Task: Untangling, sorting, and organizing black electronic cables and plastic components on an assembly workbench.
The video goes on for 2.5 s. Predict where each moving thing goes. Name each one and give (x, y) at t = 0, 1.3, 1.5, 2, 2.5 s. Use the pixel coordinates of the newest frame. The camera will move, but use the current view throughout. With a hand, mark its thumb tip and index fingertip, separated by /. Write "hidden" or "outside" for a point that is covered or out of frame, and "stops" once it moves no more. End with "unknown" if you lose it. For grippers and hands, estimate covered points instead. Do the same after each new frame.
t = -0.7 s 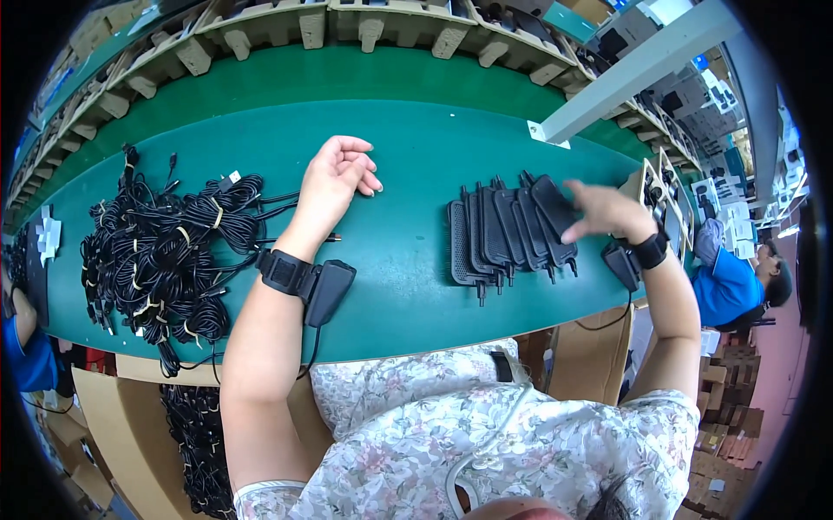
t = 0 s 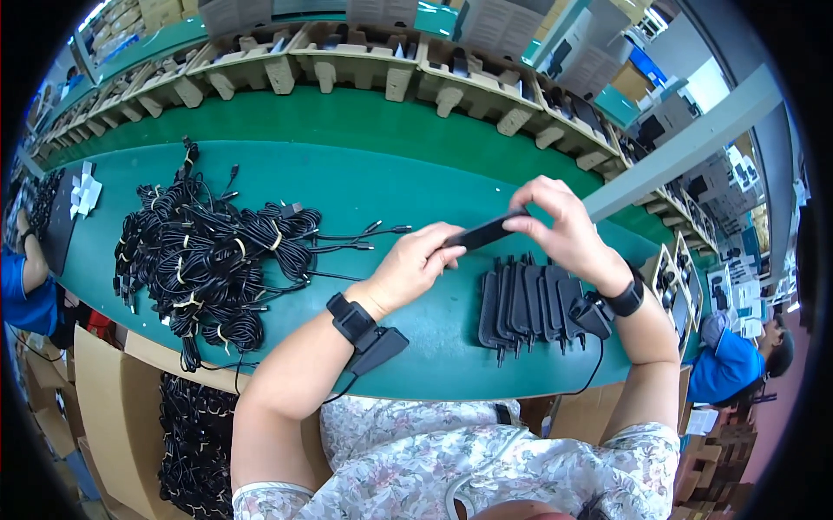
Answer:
coiled black USB cable: (282, 239) (282, 239) (282, 239) (336, 201) (446, 165)
left hand: (462, 253)/(466, 215) (444, 219)/(436, 205) (449, 222)/(444, 208) (461, 218)/(459, 193) (416, 182)/(425, 175)
right hand: (517, 216)/(522, 203) (411, 74)/(409, 66) (304, 200)/(302, 182) (331, 206)/(324, 171) (436, 150)/(428, 138)

